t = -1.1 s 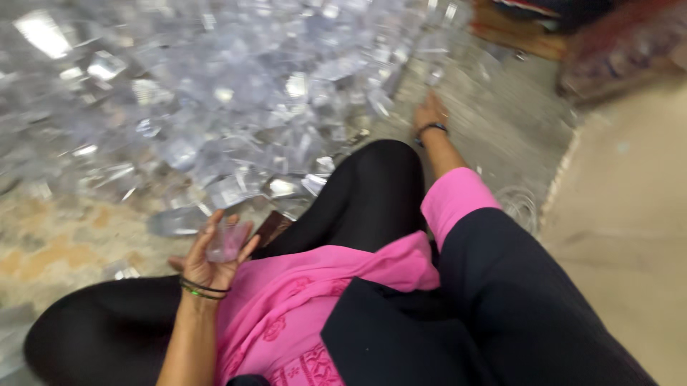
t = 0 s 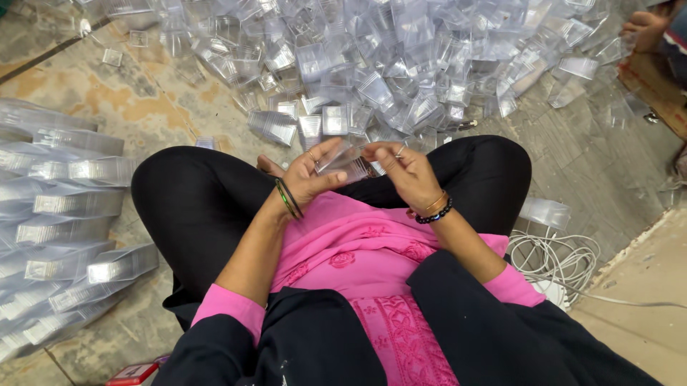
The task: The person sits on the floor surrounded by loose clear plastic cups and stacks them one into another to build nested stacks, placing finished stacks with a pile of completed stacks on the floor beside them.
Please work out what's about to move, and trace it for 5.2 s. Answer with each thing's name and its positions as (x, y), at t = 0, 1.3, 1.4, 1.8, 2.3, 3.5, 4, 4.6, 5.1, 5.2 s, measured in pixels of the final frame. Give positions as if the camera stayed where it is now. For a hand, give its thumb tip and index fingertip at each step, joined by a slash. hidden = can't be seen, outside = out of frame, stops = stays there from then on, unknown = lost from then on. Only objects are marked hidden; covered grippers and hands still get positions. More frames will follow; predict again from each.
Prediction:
stack of clear plastic cups: (339, 164) (182, 105) (157, 115) (212, 123) (165, 116) (320, 162) (327, 163) (304, 146) (319, 161) (323, 164)
left hand: (343, 176)/(339, 138) (128, 84)/(157, 85) (113, 91)/(125, 92) (217, 101)/(210, 78) (116, 100)/(149, 93) (324, 150)/(324, 143) (335, 156)/(330, 132) (305, 124)/(308, 132) (326, 141)/(325, 146) (334, 150)/(329, 146)
right hand: (381, 153)/(368, 147) (283, 109)/(301, 115) (278, 104)/(287, 104) (229, 94)/(215, 85) (213, 154)/(198, 144) (349, 145)/(340, 144) (343, 156)/(341, 157) (364, 115)/(363, 102) (367, 130)/(354, 126) (359, 146)/(347, 144)

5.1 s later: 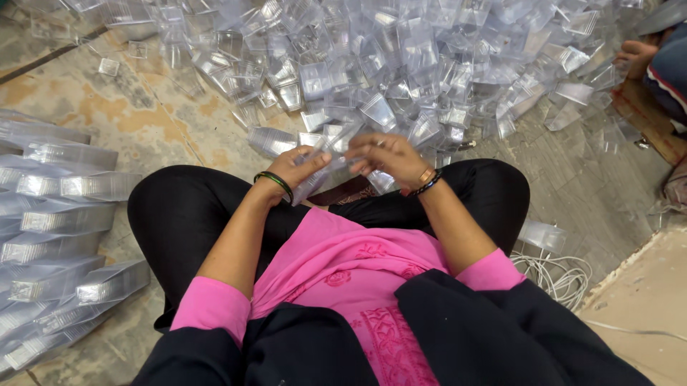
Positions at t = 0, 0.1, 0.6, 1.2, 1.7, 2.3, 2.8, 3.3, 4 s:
stack of clear plastic cups: (318, 177) (321, 180) (323, 153) (319, 177) (305, 159) (296, 157) (305, 177) (303, 180) (315, 179)
clear plastic cup: hidden hidden hidden hidden hidden hidden (371, 110) (348, 125) hidden
left hand: (326, 158)/(324, 161) (333, 167)/(328, 162) (332, 171)/(318, 136) (317, 147)/(323, 142) (306, 133)/(306, 133) (298, 126)/(294, 131) (313, 138)/(316, 155) (313, 141)/(315, 158) (326, 158)/(321, 137)
right hand: (367, 148)/(354, 143) (359, 164)/(346, 161) (356, 155)/(350, 147) (366, 136)/(360, 132) (350, 127)/(352, 121) (339, 112)/(343, 108) (384, 118)/(388, 112) (365, 131)/(365, 120) (339, 161)/(334, 149)

